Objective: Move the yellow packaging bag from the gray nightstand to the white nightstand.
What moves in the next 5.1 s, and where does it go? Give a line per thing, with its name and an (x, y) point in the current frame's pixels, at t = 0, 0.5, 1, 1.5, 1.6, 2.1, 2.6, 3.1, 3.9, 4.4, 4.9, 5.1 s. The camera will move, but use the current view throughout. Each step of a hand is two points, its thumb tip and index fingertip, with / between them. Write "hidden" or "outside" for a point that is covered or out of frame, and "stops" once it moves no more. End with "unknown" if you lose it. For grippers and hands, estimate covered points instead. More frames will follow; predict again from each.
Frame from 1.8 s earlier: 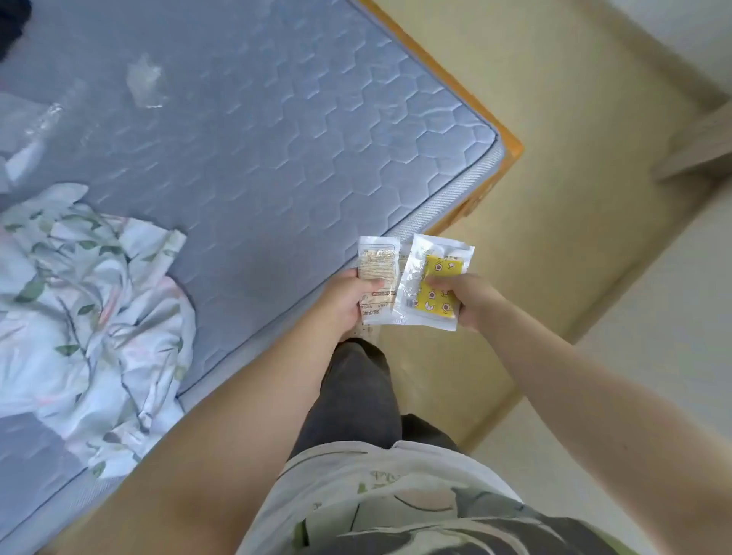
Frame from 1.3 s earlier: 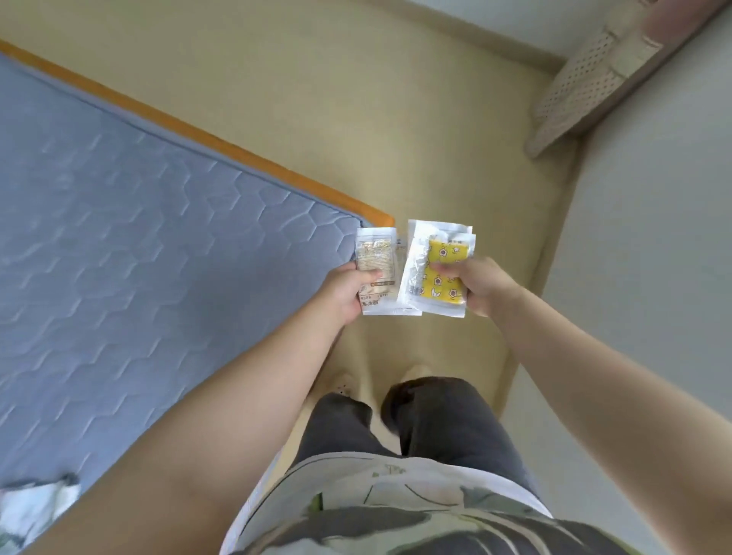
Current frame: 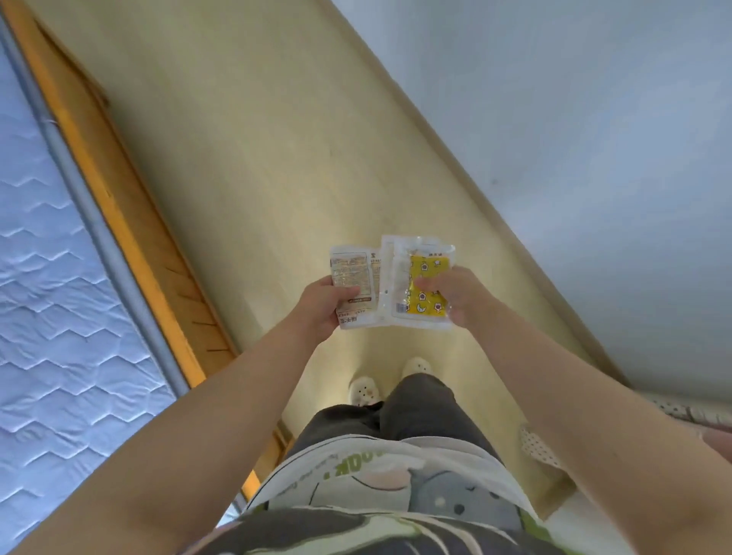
packaging bags with printed white back: (356, 286) (225, 107) outside outside outside outside outside outside outside outside outside outside
yellow packaging bags: (423, 283) (277, 82) outside outside outside outside outside outside outside outside outside outside
left hand: (358, 295)/(361, 280) (227, 107)/(227, 99) outside outside outside outside outside outside outside outside outside outside
right hand: (410, 288)/(414, 279) (266, 86)/(273, 88) outside outside outside outside outside outside outside outside outside outside

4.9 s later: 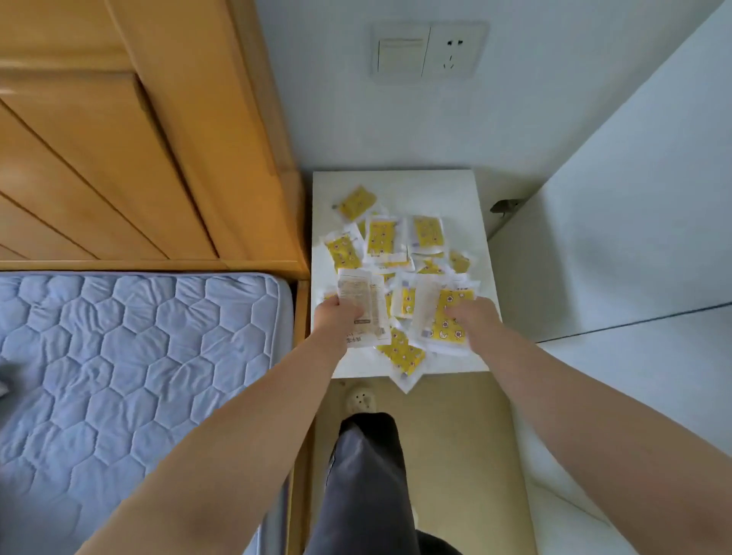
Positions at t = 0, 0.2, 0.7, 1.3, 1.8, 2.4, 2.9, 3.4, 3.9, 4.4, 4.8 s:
packaging bags with printed white back: (364, 307) (377, 261) (370, 251) (370, 251) hidden hidden hidden hidden hidden hidden hidden
yellow packaging bags: (447, 312) (434, 264) (424, 250) hidden hidden hidden hidden hidden hidden hidden hidden
left hand: (359, 312)/(359, 303) (372, 262)/(368, 249) (390, 278)/(382, 245) (378, 321)/(338, 269) unknown
right hand: (446, 313)/(448, 310) (438, 262)/(440, 267) (434, 267)/(445, 253) (421, 286)/(407, 240) unknown

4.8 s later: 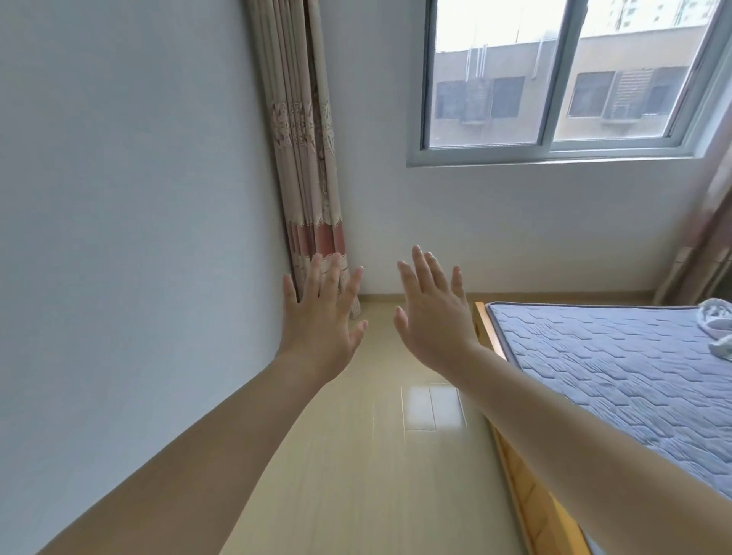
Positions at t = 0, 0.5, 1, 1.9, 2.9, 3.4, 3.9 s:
left hand: (367, 311)/(356, 258) (414, 226)/(410, 197) (431, 180)/(430, 159) (534, 150)/(541, 136) (678, 165)/(693, 153) outside outside
right hand: (395, 304)/(403, 255) (430, 225)/(436, 198) (442, 177)/(448, 159) (544, 149)/(554, 137) (690, 164)/(708, 155) outside outside

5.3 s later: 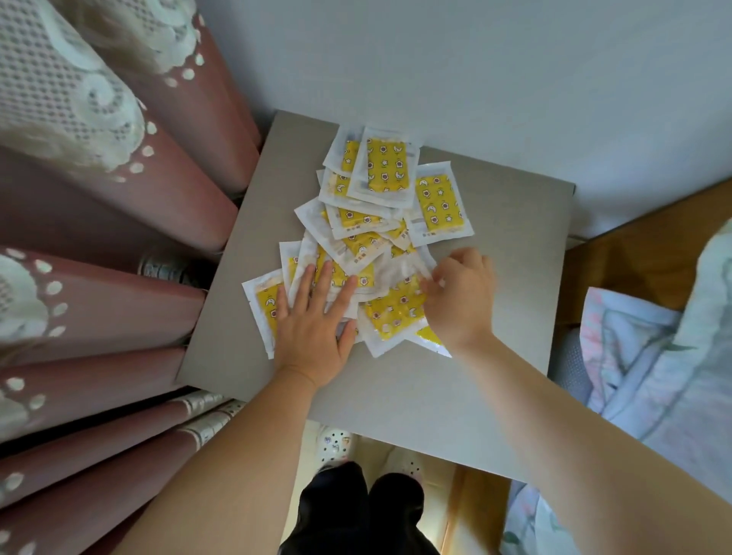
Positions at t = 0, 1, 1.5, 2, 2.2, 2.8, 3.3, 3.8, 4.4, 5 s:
yellow packaging bags: (397, 309) (395, 379) (424, 314) (435, 323) (461, 325) (454, 331) (464, 324) (465, 320) (463, 329) (465, 356)
yellow packaging bags: (272, 306) (272, 306) (272, 306) (272, 306) (272, 306) (272, 306) (298, 300) (321, 303) (306, 296) (358, 358)
left hand: (349, 316)/(349, 276) (346, 315)/(348, 277) (348, 316)/(348, 277) (349, 317)/(347, 276) (352, 319)/(348, 276) (291, 302)/(242, 294) (321, 293)/(296, 299) (328, 287)/(325, 288) (308, 306)/(298, 291) (351, 369)/(348, 340)
right hand: (432, 278)/(435, 286) (431, 387)/(409, 369) (422, 320)/(433, 288) (421, 329)/(436, 321) (440, 322)/(454, 320) (438, 313)/(448, 333) (438, 309)/(454, 318) (440, 306)/(453, 313) (439, 317)/(447, 319) (461, 359)/(441, 332)

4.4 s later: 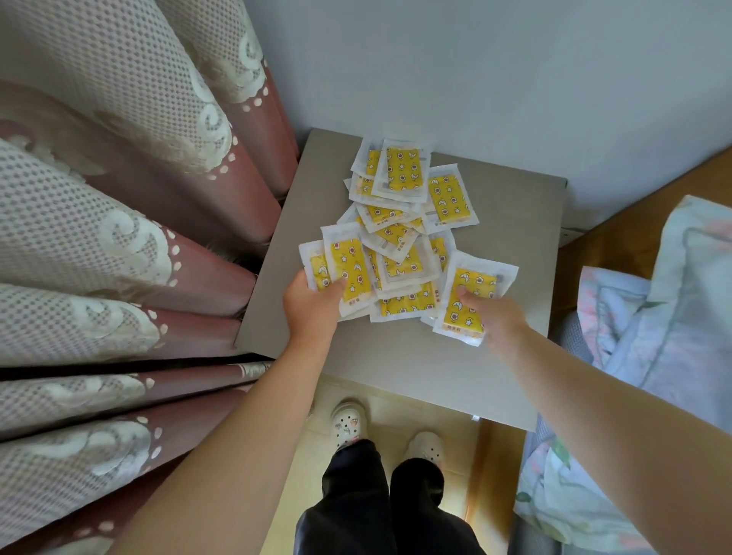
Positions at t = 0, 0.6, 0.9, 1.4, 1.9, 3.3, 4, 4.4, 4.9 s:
yellow packaging bags: (471, 299) (470, 305) (450, 351) outside outside hidden hidden hidden hidden
yellow packaging bags: (342, 270) (389, 322) (374, 374) outside outside hidden hidden hidden hidden
left hand: (343, 279)/(335, 267) (380, 323)/(377, 299) (372, 359)/(376, 329) outside outside unknown
right hand: (451, 290)/(458, 292) (467, 309)/(452, 292) (445, 357)/(442, 344) outside outside unknown

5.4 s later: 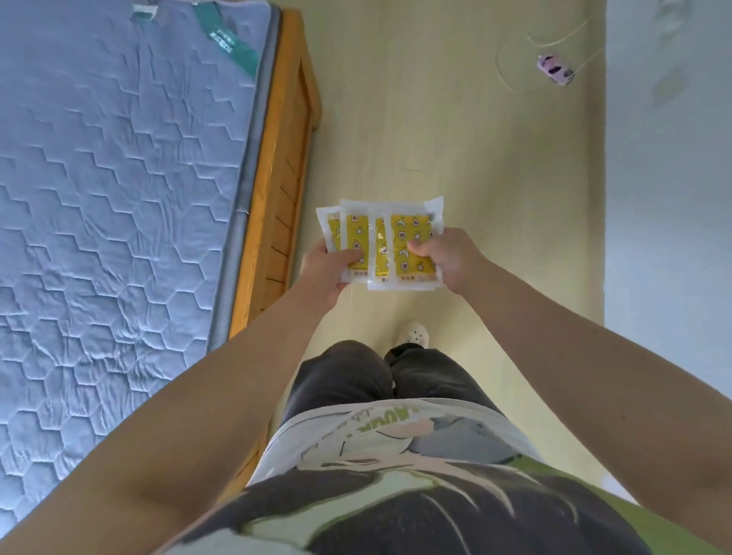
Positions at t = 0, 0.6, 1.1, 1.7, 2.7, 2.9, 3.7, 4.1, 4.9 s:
yellow packaging bags: (409, 244) outside outside outside outside outside outside outside outside
yellow packaging bags: (350, 240) outside outside outside outside outside outside outside outside
left hand: (363, 257)/(356, 239) (283, 9)/(275, 6) outside outside outside outside outside outside outside
right hand: (400, 244)/(408, 241) outside outside outside outside outside outside outside outside

